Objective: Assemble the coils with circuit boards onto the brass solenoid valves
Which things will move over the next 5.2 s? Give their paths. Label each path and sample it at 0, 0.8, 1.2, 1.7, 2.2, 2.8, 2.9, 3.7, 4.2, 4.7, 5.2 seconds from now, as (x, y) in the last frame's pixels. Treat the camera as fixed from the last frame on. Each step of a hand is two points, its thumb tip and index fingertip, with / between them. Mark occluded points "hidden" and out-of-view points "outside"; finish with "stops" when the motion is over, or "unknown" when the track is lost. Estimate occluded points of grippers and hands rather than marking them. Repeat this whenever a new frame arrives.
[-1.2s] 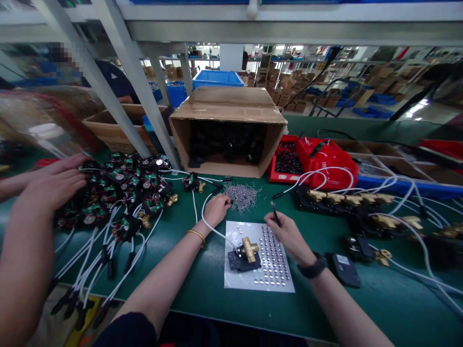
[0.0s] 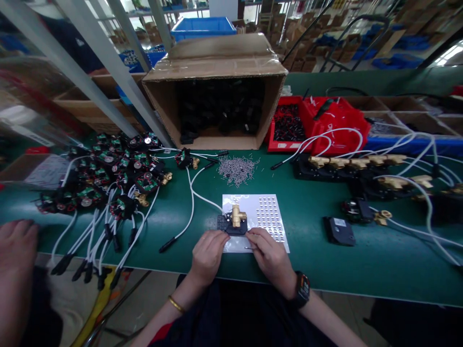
black valve assembly with brass fitting and white cable: (233, 223) (233, 223) (238, 218) (259, 204) (429, 176) (379, 181) (372, 183) (358, 190) stops
black valve assembly with brass fitting and white cable: (361, 211) (361, 211) (361, 211) (361, 211) (350, 216) (337, 223) (334, 224) (297, 185) (272, 194) (249, 203) (228, 211)
black plastic cover with white label: (340, 230) (340, 230) (340, 230) (340, 230) (340, 230) (340, 230) (340, 230) (300, 247) (311, 222) (284, 193) (283, 188)
black tweezers: hidden hidden (250, 223) hidden hidden hidden hidden hidden hidden hidden (248, 210)
left hand: (224, 240)/(229, 238) (226, 234)/(225, 236) (227, 229)/(223, 234) (230, 238)/(228, 236) (374, 236)/(386, 212) (332, 238)/(349, 231) (328, 239)/(345, 232) (315, 194)/(299, 177) unknown
right hand: (256, 244)/(245, 237) (254, 246)/(244, 237) (241, 240)/(245, 207) (253, 218)/(260, 200) (395, 193)/(421, 181) (359, 185)/(374, 181) (354, 190)/(368, 188) (302, 257)/(311, 234) (311, 228)/(321, 213) (284, 198)/(291, 184) (236, 210)/(232, 207)

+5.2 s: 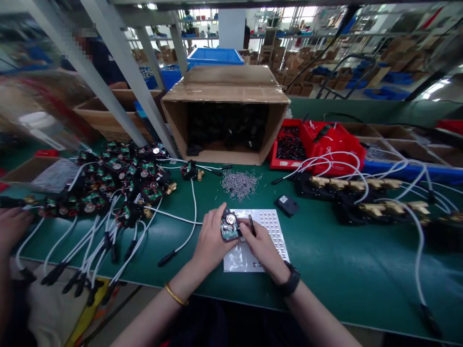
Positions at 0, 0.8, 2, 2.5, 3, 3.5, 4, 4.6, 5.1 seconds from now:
black tweezers: (252, 226) hidden (255, 235) (252, 260) (251, 263) (264, 224) (267, 234) (264, 232) (260, 248)
left hand: (236, 238)/(227, 205) (235, 248)/(224, 217) (236, 250)/(225, 218) (237, 241)/(228, 213) (238, 236)/(229, 213) (241, 238)/(231, 213) (240, 241)/(231, 213) (243, 236)/(234, 211) (242, 231)/(235, 210)

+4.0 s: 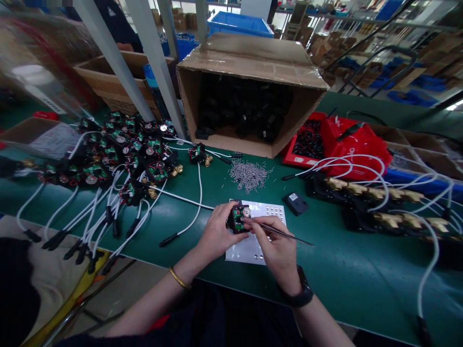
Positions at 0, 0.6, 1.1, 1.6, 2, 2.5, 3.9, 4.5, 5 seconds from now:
black valve assembly with brass fitting and white cable: (239, 218) (242, 214) (243, 214) (242, 214) (239, 216) (215, 215) (234, 233) (233, 234) (234, 228)
black tweezers: (281, 232) (278, 230) (271, 245) (285, 211) (292, 217) (244, 234) (299, 224) stops
left hand: (247, 235)/(240, 205) (251, 229)/(244, 203) (250, 225)/(245, 202) (250, 228)/(244, 203) (247, 230)/(239, 203) (218, 230)/(215, 199) (238, 246)/(239, 221) (237, 246)/(239, 223) (238, 249)/(236, 215)
right hand: (255, 226)/(253, 221) (255, 222)/(250, 218) (255, 226)/(250, 215) (261, 206)/(261, 208) (274, 208)/(272, 209) (245, 225)/(239, 222) (281, 218)/(280, 222) stops

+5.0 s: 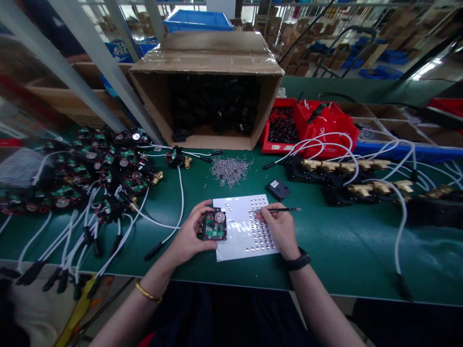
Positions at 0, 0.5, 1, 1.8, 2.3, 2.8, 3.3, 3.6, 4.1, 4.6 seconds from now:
black valve assembly with brass fitting and white cable: (213, 225) (214, 209) (215, 208) (216, 207) (215, 207) (215, 207) (214, 208) (214, 208) (214, 207) (218, 206)
black tweezers: (279, 210) (256, 210) (247, 208) (247, 206) (247, 206) (246, 234) (247, 214) (247, 213) (323, 192) (281, 173)
left hand: (218, 244)/(215, 212) (223, 224)/(209, 196) (223, 223)/(210, 195) (223, 224)/(210, 195) (224, 223)/(210, 195) (222, 222)/(210, 195) (221, 224)/(210, 196) (221, 225)/(210, 196) (218, 218)/(215, 203) (225, 220)/(217, 194)
right hand: (261, 208)/(264, 208) (251, 207)/(251, 208) (237, 205)/(240, 206) (235, 204)/(237, 205) (235, 205)/(237, 205) (228, 225)/(221, 220) (230, 211)/(228, 210) (230, 210)/(228, 210) (310, 191)/(308, 195) (277, 182)/(265, 181)

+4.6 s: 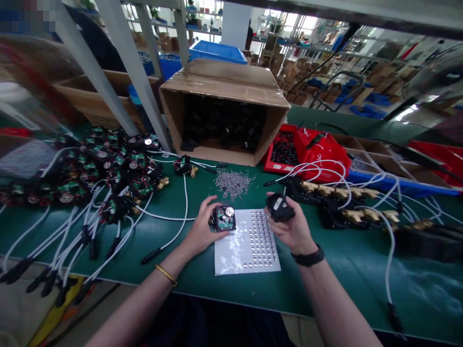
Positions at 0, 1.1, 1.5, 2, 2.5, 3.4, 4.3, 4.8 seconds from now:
black valve assembly with brass fitting and white cable: (224, 218) (218, 227) (220, 228) (224, 230) (222, 229) (224, 245) (221, 246) (221, 246)
black plastic cover with white label: (280, 208) (228, 226) (223, 225) (227, 228) (226, 228) hidden hidden hidden
black tweezers: (284, 193) (240, 224) (240, 227) (242, 231) (243, 233) (259, 276) (226, 228) (246, 241)
left hand: (229, 232)/(224, 206) (227, 245)/(221, 212) (222, 216)/(225, 206) (223, 213)/(230, 215) (225, 226)/(227, 209) (204, 209)/(206, 202) (206, 233)/(206, 232) (208, 240)/(213, 241)
right hand: (281, 201)/(269, 198) (227, 229)/(226, 225) (221, 234)/(225, 226) (225, 236)/(227, 227) (224, 245)/(228, 229) (253, 253)/(243, 247) (232, 234)/(228, 233) (237, 249)/(235, 239)

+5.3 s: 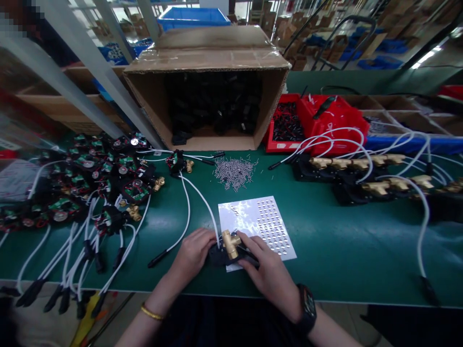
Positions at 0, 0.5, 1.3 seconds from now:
black tweezers: (247, 254) (246, 228) (251, 219)
left hand: (214, 241)/(220, 240) (210, 242)/(216, 244) (209, 246)/(212, 247)
right hand: (245, 260)/(238, 234) (244, 234)/(238, 229) (239, 231)/(236, 230)

